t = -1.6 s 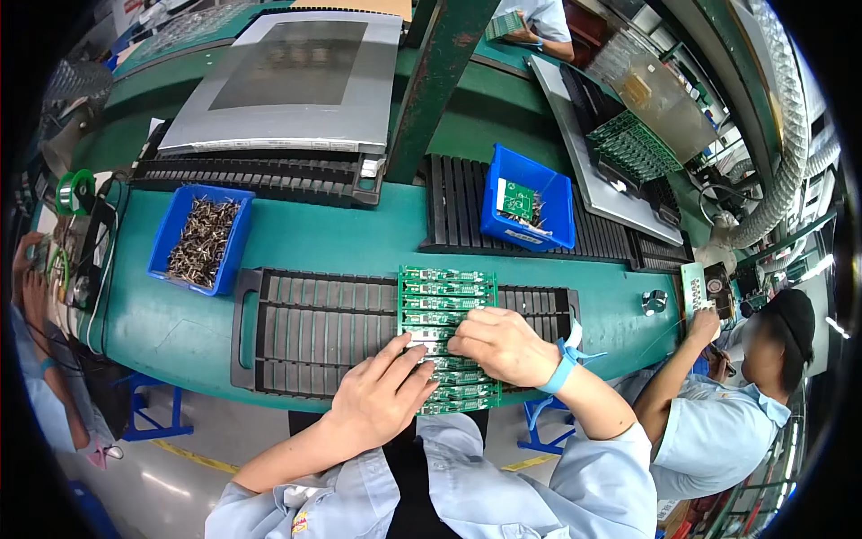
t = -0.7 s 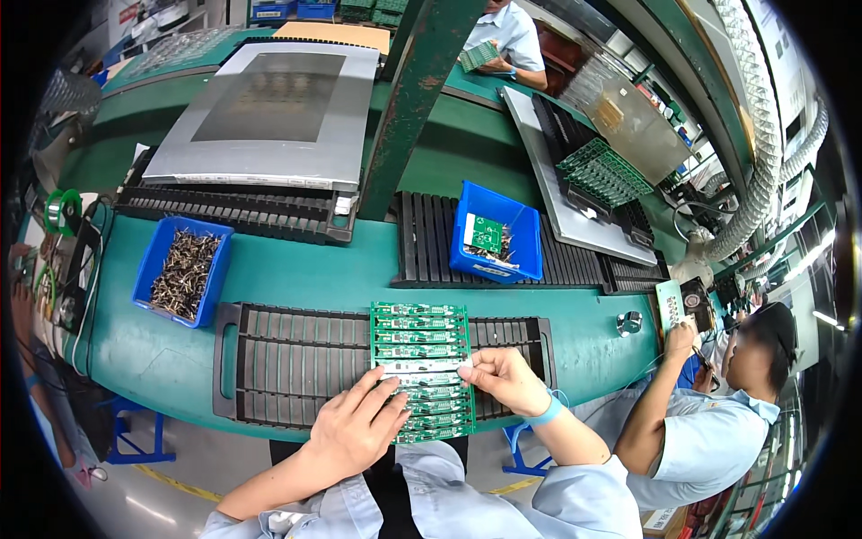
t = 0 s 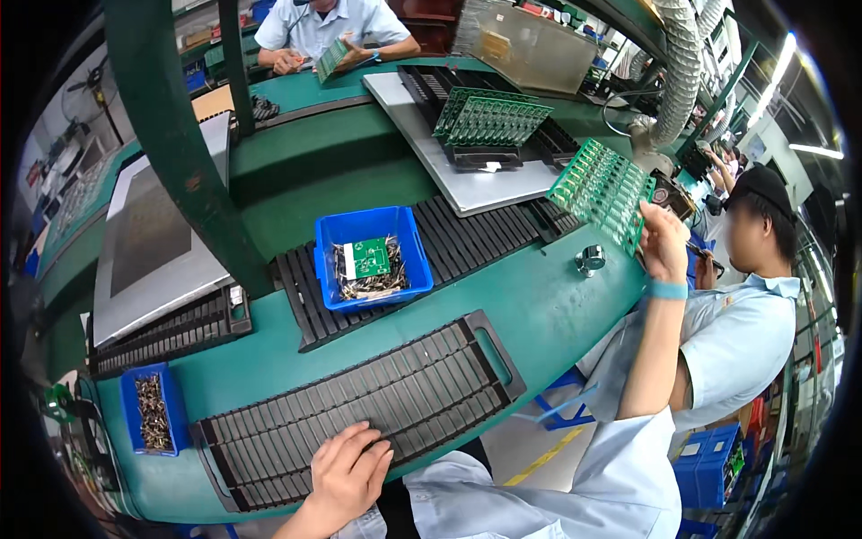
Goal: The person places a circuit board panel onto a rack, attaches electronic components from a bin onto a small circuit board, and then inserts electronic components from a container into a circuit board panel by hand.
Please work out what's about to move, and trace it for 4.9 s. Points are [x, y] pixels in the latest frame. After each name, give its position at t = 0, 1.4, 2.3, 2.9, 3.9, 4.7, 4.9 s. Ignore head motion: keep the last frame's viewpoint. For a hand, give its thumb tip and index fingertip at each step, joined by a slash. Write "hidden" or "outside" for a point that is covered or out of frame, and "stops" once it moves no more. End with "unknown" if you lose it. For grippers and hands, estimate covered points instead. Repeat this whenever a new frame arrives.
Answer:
green circuit board panel: [602, 193] [553, 126] [559, 121] [570, 119] stops
small green circuit board with white edge: [368, 257] [368, 257] [368, 257] [368, 257] [378, 263] [331, 243] [307, 236]
right hand: [640, 220]/[639, 223] [575, 113]/[572, 123] [598, 86]/[590, 85] [691, 301]/[682, 304] [394, 239]/[393, 234] [388, 252]/[390, 250] [381, 254]/[382, 248]

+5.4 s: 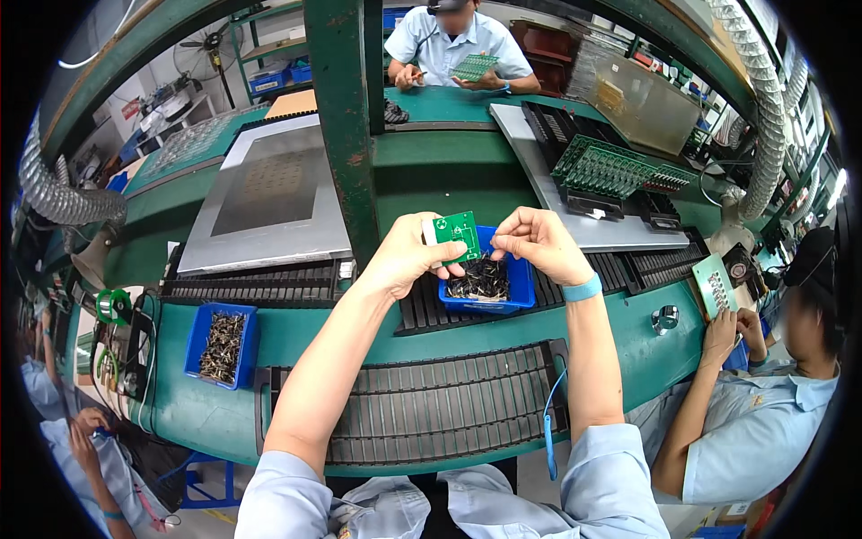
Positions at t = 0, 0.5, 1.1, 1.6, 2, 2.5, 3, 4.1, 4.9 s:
small green circuit board with white edge: [455, 239] [460, 238] [447, 242] [435, 260] [430, 262] [420, 272] [198, 322] [426, 270] [417, 281]
small leaded electronic component: [489, 252] [487, 230] [477, 245] [467, 262] [460, 266] [447, 280] hidden hidden hidden
small leaded electronic component: hidden hidden hidden hidden hidden hidden hidden [457, 263] [449, 288]
left hand: [461, 251]/[458, 241] [467, 243]/[462, 232] [459, 251]/[456, 242] [461, 264]/[454, 262] [451, 268]/[447, 260] [439, 273]/[436, 268] [207, 321]/[202, 320] [433, 270]/[432, 262] [437, 283]/[428, 272]
right hand: [498, 245]/[498, 245] [504, 241]/[496, 233] [488, 251]/[481, 243] [475, 264]/[474, 262] [465, 273]/[465, 269] [446, 276]/[448, 270] [471, 280]/[468, 273] [471, 271]/[461, 259] [454, 292]/[456, 287]

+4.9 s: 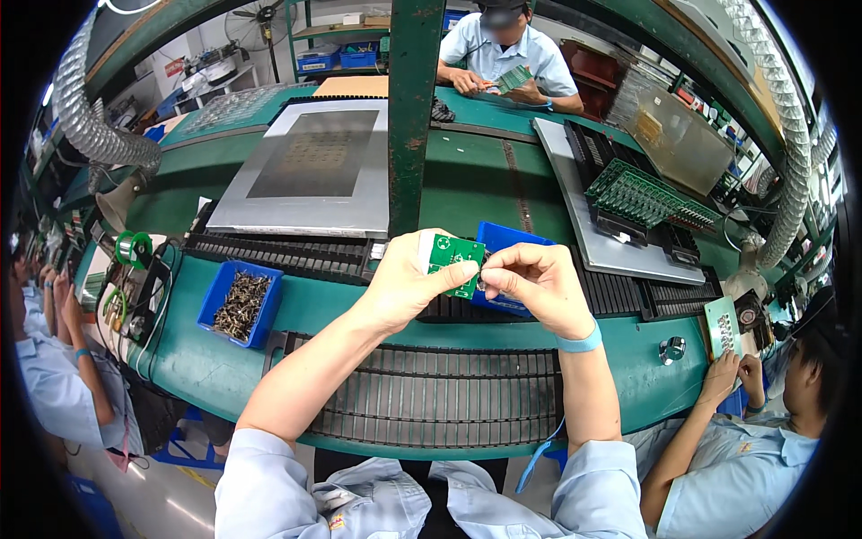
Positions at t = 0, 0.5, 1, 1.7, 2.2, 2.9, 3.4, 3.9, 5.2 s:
small green circuit board with white edge: [454, 265] [447, 280] [232, 285] [383, 260] [472, 254] [473, 243] [473, 254] [435, 263] [273, 276]
left hand: [472, 271]/[464, 261] [461, 289]/[455, 268] [228, 290]/[224, 284] [386, 260]/[380, 262] [480, 242]/[480, 248] [494, 244]/[483, 233] [492, 262]/[483, 244] [448, 275]/[439, 251] [281, 278]/[281, 275]
right hand: [485, 283]/[488, 279] [465, 289]/[471, 284] [503, 281]/[505, 274] [516, 261]/[513, 249] [517, 246]/[512, 246] [502, 243]/[503, 254] [499, 258]/[500, 260] [486, 262]/[490, 262] [513, 288]/[511, 281]

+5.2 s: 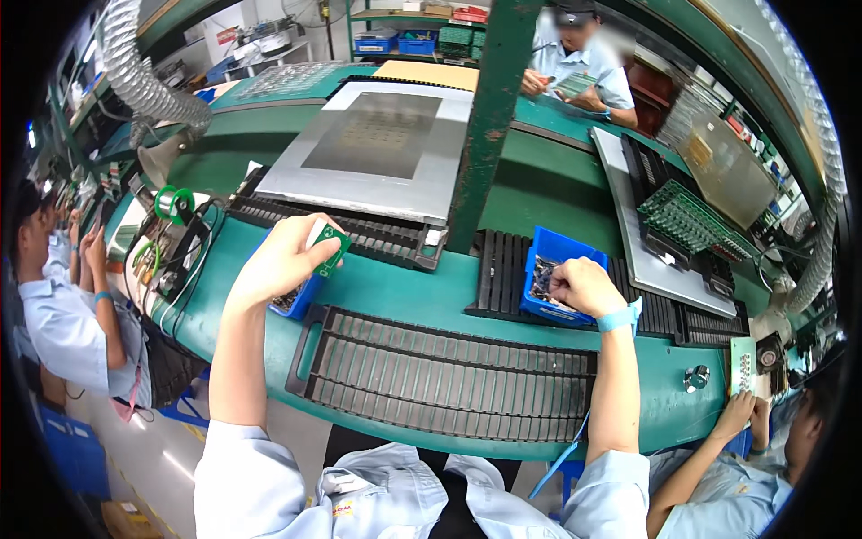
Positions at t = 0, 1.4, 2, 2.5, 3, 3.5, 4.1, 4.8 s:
small green circuit board with white edge: [327, 248] [546, 250] [551, 236] [545, 238] [551, 252] [291, 222] [374, 241] [521, 235]
left hand: [335, 251]/[335, 248] [551, 241]/[552, 236] [558, 233]/[556, 225] [566, 245]/[555, 228] [570, 262]/[561, 245] [303, 232]/[297, 214] [376, 250]/[377, 246] [535, 228]/[534, 220]
right hand: [559, 293]/[558, 286] [576, 246]/[575, 243] [578, 239]/[576, 242] [574, 241]/[574, 255] [565, 252]/[570, 261] [535, 289]/[537, 280] [537, 297]/[540, 295] [552, 284]/[550, 278]

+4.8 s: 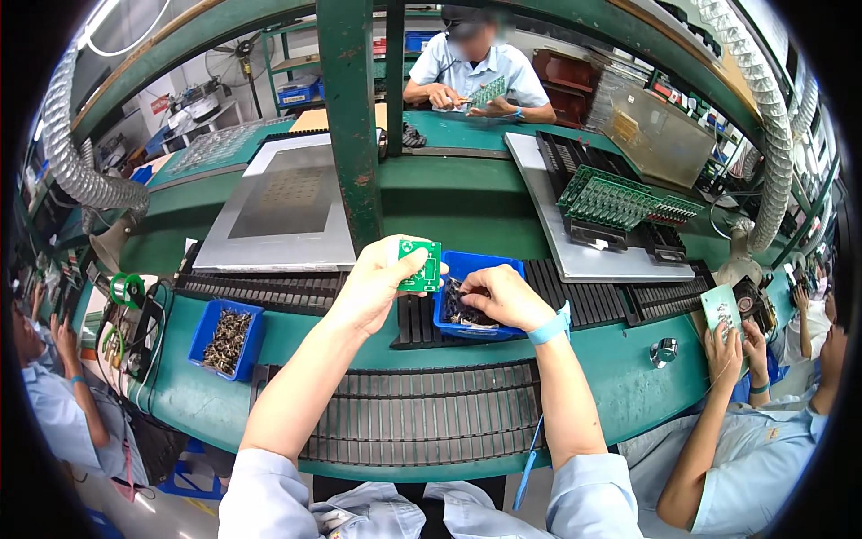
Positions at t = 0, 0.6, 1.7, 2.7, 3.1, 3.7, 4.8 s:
small green circuit board with white edge: [418, 265] [428, 264] [434, 266] [208, 321] [282, 290] [444, 271] [430, 292]
left hand: [427, 255]/[430, 247] [434, 250]/[437, 245] [452, 267]/[442, 250] [210, 323]/[205, 312] [283, 294]/[278, 295] [444, 262]/[448, 261] [448, 304]/[441, 283]
right hand: [475, 301]/[472, 296] [477, 284]/[472, 276] [461, 259]/[465, 269] [456, 312]/[461, 306] [480, 300]/[485, 298] [474, 276]/[471, 270] [455, 301]/[463, 296]

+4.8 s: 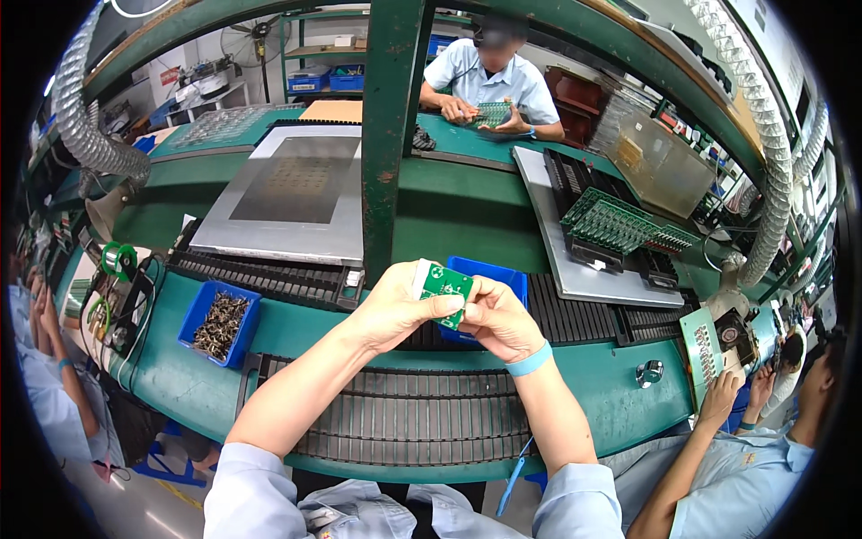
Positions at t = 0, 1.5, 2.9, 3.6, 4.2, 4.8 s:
small green circuit board with white edge: [443, 294] [392, 288] [437, 286] [446, 287] [440, 284] [440, 285]
left hand: [459, 307]/[453, 287] [398, 292]/[403, 290] [444, 287]/[447, 280] [457, 287]/[456, 280] [458, 291]/[453, 284] [455, 294]/[454, 289]
right hand: [463, 305]/[471, 301] [477, 296]/[476, 296] [479, 286]/[472, 281] [473, 285]/[471, 289] [468, 290]/[466, 294] [467, 295]/[467, 296]

